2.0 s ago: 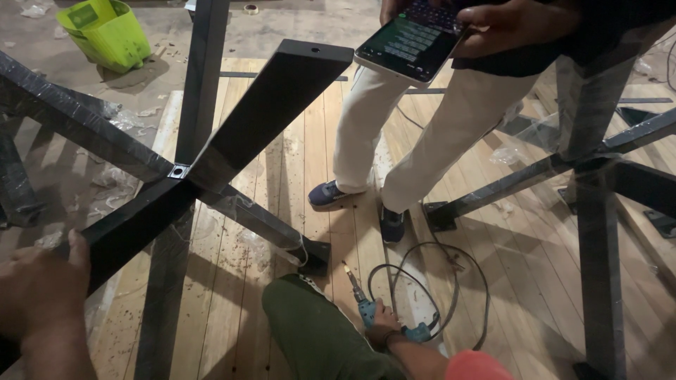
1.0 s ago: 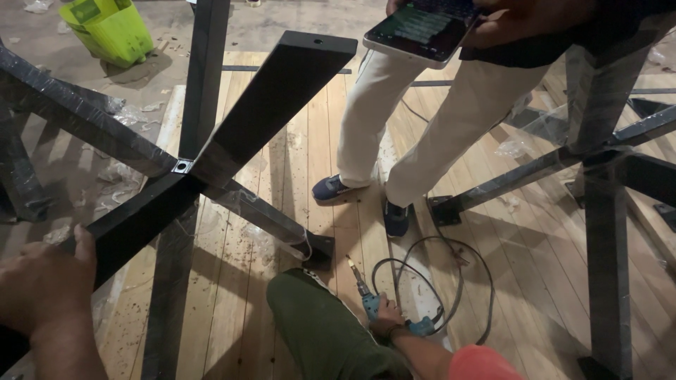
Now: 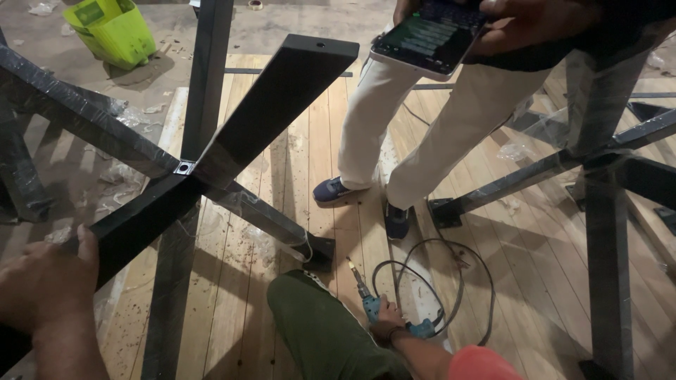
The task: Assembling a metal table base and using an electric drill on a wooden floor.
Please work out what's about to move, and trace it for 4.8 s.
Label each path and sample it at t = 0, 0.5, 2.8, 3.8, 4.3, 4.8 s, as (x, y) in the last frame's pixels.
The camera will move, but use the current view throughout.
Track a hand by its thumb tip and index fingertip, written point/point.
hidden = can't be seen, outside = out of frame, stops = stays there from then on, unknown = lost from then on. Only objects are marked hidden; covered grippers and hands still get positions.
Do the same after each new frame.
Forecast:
left hand: (78, 243)/(35, 276) (80, 241)/(39, 278) (80, 257)/(72, 268) (85, 231)/(70, 254) (87, 227)/(48, 257) (81, 236)/(49, 264)

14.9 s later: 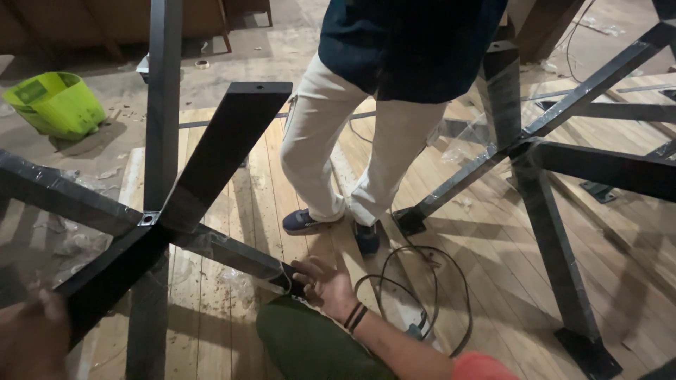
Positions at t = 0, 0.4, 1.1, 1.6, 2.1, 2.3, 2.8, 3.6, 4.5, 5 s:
teal corded electric drill: (365, 328) (365, 328) (365, 328) (365, 328) (358, 334) (353, 324) (337, 322) (358, 326) stops
left hand: (45, 303)/(37, 327) (44, 303)/(51, 323) (49, 294)/(36, 323) unknown
right hand: (343, 247)/(310, 254) (408, 217)/(379, 221) (337, 224)/(310, 226) (363, 291)/(367, 286) (360, 344)/(368, 319) (361, 330)/(370, 317) (341, 291)/(331, 298) (366, 328)/(371, 322) (368, 334)/(373, 326) (372, 328)/(373, 325)

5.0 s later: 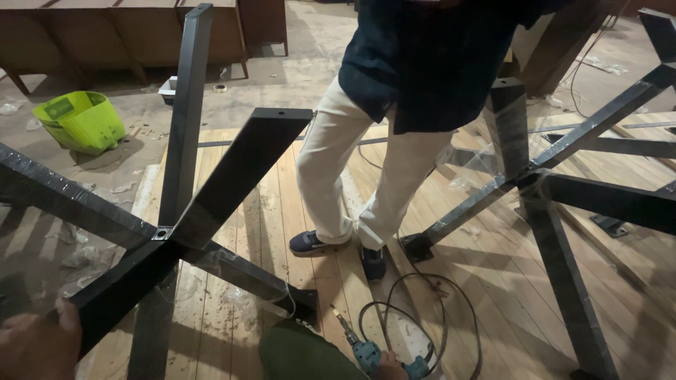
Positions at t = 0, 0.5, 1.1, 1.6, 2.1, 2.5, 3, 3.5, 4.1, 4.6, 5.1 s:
teal corded electric drill: (371, 357) (372, 353) outside (364, 373) (370, 367) (373, 363) (366, 360) (368, 359) (370, 359) (367, 356) (364, 361)
left hand: (58, 311)/(21, 342) (60, 306)/(24, 341) (59, 340)/(47, 353) (63, 331)/(50, 344) (74, 319)/(38, 357) (68, 315)/(33, 351) (51, 315)/(42, 337) (52, 317)/(33, 345) (54, 325)/(34, 352) (53, 325)/(28, 349) (48, 315)/(26, 346)
right hand: (382, 357)/(383, 354) (373, 364)/(383, 353) (325, 321)/(339, 284) (292, 365)/(305, 279) (342, 347)/(346, 325) (374, 356)/(375, 341) (373, 356)/(376, 342) (370, 361)/(376, 343) (361, 367)/(380, 344) (374, 356)/(377, 345) (371, 357)/(374, 344)

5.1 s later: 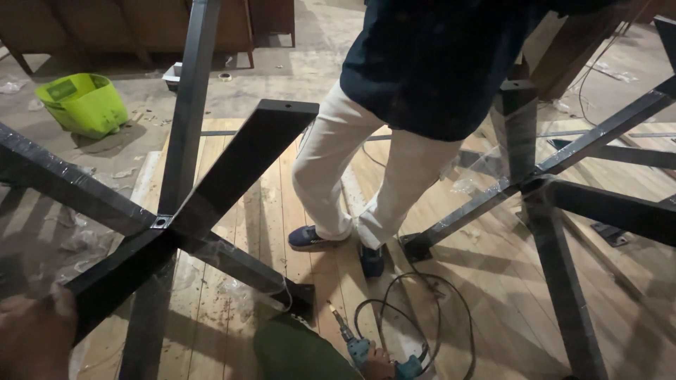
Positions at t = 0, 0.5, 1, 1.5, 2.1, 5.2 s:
left hand: (56, 292)/(34, 322) (54, 287)/(31, 321) (54, 299)/(46, 326) (52, 298)/(52, 313) (58, 297)/(46, 320) (55, 296)/(37, 328)

